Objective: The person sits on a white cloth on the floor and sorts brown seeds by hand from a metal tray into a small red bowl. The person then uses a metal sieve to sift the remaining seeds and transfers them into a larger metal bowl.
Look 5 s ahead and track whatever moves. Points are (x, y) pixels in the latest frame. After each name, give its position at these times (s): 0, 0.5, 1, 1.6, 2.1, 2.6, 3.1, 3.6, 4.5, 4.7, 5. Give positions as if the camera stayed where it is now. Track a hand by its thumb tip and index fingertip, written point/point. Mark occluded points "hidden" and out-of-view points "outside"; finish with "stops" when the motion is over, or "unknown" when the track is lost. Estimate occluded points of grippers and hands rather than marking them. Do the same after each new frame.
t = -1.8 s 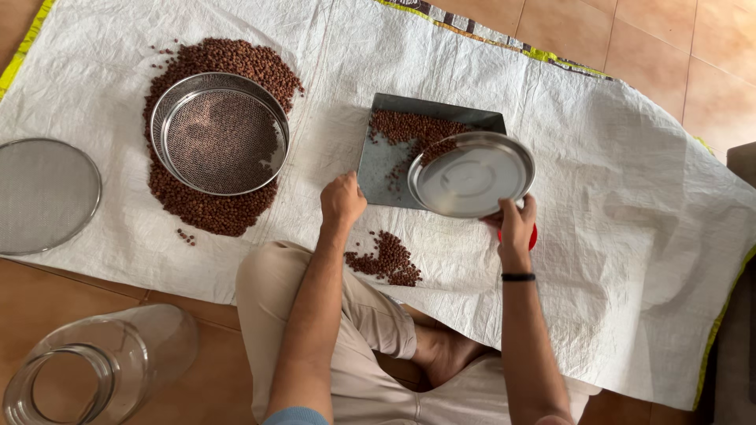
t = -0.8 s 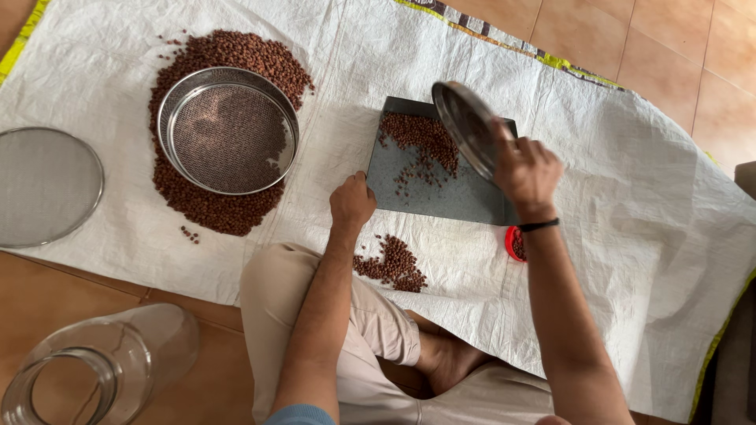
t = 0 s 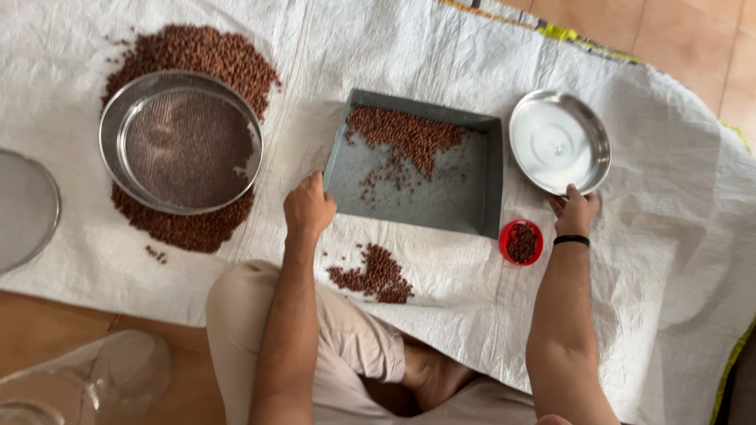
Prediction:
round steel plate: (560, 143) (540, 153) stops
grey metal tray: (416, 164) (409, 186) (399, 218) (401, 234) (401, 245) stops
white woven cloth: (360, 224) (360, 224) (360, 224) (360, 224) (360, 224) (366, 243) (380, 238) (378, 232) (369, 224) (366, 221) (363, 207)
left hand: (325, 192)/(320, 178) (319, 197)/(316, 185) (304, 232)/(300, 209) (300, 250)/(297, 231) (302, 249)/(287, 227) (362, 322)/(354, 304) (341, 284)/(345, 280) (181, 323)/(180, 303) (207, 280)/(211, 271) (212, 282)/(214, 280) (208, 309)/(210, 307)
right hand: (570, 185)/(580, 183) (483, 217)/(488, 219) (471, 255)/(478, 254) (471, 278)/(475, 277) (454, 297)/(480, 274) (418, 316)/(409, 313) (419, 317)/(414, 313) (427, 329)/(426, 324) (435, 328)/(437, 319) (413, 366)/(415, 354) (417, 361)/(408, 348)

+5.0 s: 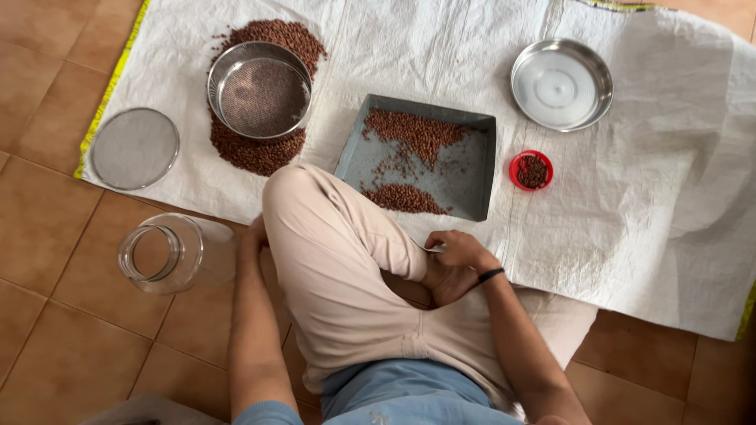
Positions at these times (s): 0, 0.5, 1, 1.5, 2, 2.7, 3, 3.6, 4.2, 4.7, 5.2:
left hand: (279, 215)/(281, 218) (370, 181)/(364, 172) (335, 150)/(326, 136) (340, 159)/(340, 150) (342, 159)/(342, 151) (347, 160)/(343, 151) (374, 172)/(377, 166) (373, 186)/(372, 178) (365, 156)/(366, 149) (336, 137)/(333, 139) (348, 148)/(339, 139)
right hand: (435, 255)/(429, 246) (440, 210)/(444, 176) (375, 215)/(357, 203) (383, 178)/(369, 168) (386, 176)/(385, 170) (417, 163)/(407, 152) (439, 212)/(459, 175) (453, 195)/(454, 188) (447, 180)/(446, 170) (358, 202)/(349, 198) (509, 115)/(511, 91)

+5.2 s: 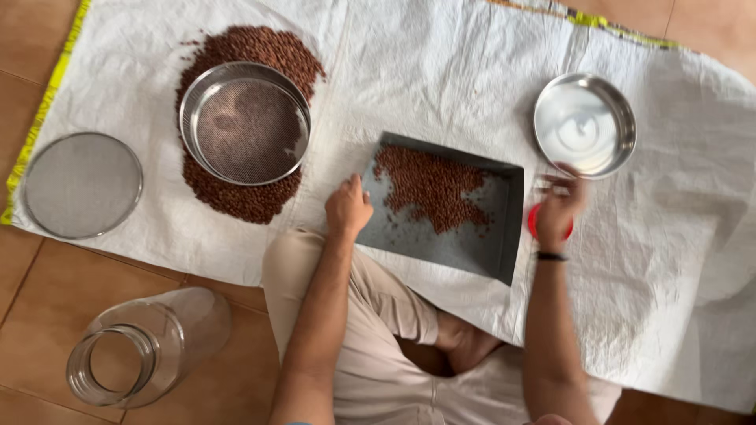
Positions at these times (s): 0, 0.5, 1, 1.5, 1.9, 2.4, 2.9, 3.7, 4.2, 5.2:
grey metal tray: (442, 207) (443, 211) (431, 189) (417, 175) (401, 171) (388, 164) (377, 162) (360, 165) (429, 126) (459, 104)
left hand: (366, 194)/(357, 183) (365, 187)/(358, 181) (352, 160)/(344, 161) (338, 149)/(333, 149) (324, 158)/(315, 160) (312, 152)/(302, 156) (301, 147)/(291, 145) (279, 144)/(262, 151) (350, 113)/(337, 125) (393, 82)/(387, 81)
right hand: (552, 187)/(560, 164) (536, 170)/(530, 146) (528, 160)/(516, 158) (478, 169)/(489, 143) (478, 171)/(486, 144) (468, 170)/(473, 148) (458, 184)/(461, 156) (451, 186)/(446, 159) (518, 157)/(520, 124) (526, 148)/(540, 125)

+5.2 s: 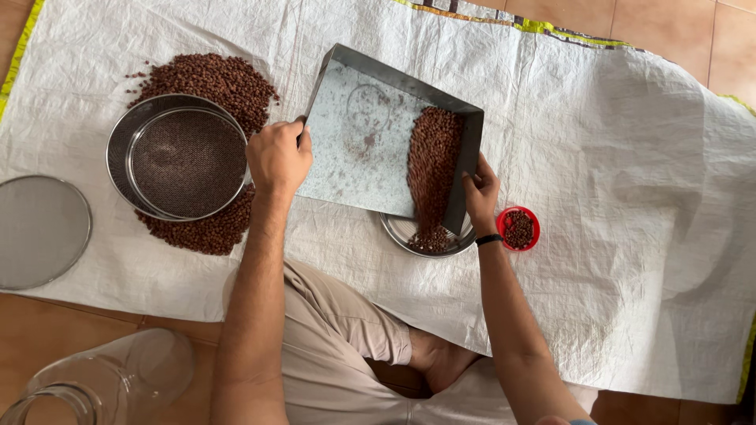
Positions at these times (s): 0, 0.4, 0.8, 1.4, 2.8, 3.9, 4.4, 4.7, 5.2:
round steel plate: (428, 230) (428, 230) (428, 230) (428, 230) (428, 230) (475, 261) (493, 286) (486, 279) (464, 268)
grey metal tray: (387, 139) (396, 132) (409, 133) (411, 169) (364, 106) (374, 128) (367, 117) (388, 125) (403, 124)
left hand: (305, 130)/(300, 128) (307, 132)/(301, 119) (309, 157)/(305, 143) (289, 235)/(281, 220) (349, 181)/(357, 184) (340, 182)/(340, 196) (337, 195)/(312, 161) (318, 168)/(309, 156) (354, 148)/(355, 130)
right hand: (465, 173)/(476, 149) (465, 170)/(479, 147) (478, 176)/(493, 163) (475, 204)/(484, 190) (474, 262)/(484, 255) (491, 292)/(500, 275) (505, 311)/(513, 298) (501, 310)/(507, 297) (487, 307)/(493, 289)

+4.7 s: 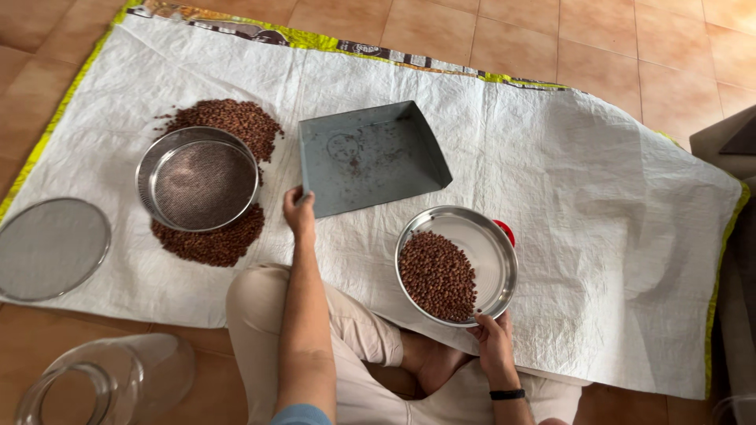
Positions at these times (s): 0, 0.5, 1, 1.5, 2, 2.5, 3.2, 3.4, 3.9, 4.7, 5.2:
round steel plate: (456, 266) (438, 259) (436, 250) (431, 255) (431, 263) (436, 259) (427, 261) (428, 263) (419, 271) (427, 270) (496, 277)
clear jar: (106, 380) (106, 380) (106, 380) (106, 380) (106, 380) (106, 380) (106, 380) (106, 380) (106, 380) (145, 362) (303, 243)
left hand: (312, 194)/(304, 184) (343, 171)/(344, 156) (444, 180)/(446, 183) (443, 194)/(445, 192) (424, 184)/(427, 179) (429, 77)/(431, 76) (371, 167)/(345, 140) (243, 246)/(229, 240) (86, 361)/(28, 374) (136, 315)/(127, 333) (342, 251)/(327, 247)
right hand: (480, 314)/(484, 302) (467, 314)/(472, 298) (453, 304)/(457, 285) (444, 299)/(451, 286) (442, 297)/(455, 286) (445, 291)/(456, 281) (440, 288)/(452, 276) (443, 289)/(459, 275) (442, 287)/(446, 277) (449, 282)/(454, 270) (512, 304)/(514, 294)

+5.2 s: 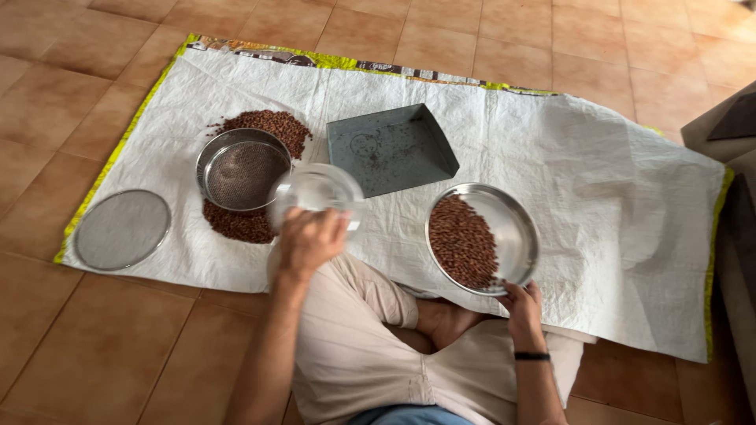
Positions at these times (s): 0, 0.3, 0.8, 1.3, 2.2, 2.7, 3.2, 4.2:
round steel plate: (482, 240) (531, 249) (534, 245) (457, 232) (457, 233) (441, 234) (446, 237) (453, 247)
clear jar: (317, 207) (421, 224) (437, 233) (393, 248) hidden hidden hidden hidden
left hand: (348, 214)/(336, 214) (444, 233)/(428, 235) (453, 248)/(447, 240) (395, 241)/(393, 225) (383, 233)/(382, 219) (369, 214)/(373, 206) (425, 285)/(420, 261) (414, 274)/(412, 259)
right hand: (510, 284)/(511, 276) (552, 301)/(556, 294) (554, 300)/(558, 291) (497, 273)/(497, 266) (509, 268)/(501, 257) (497, 274)/(500, 261) (457, 277)/(458, 263) (465, 297)/(470, 285)

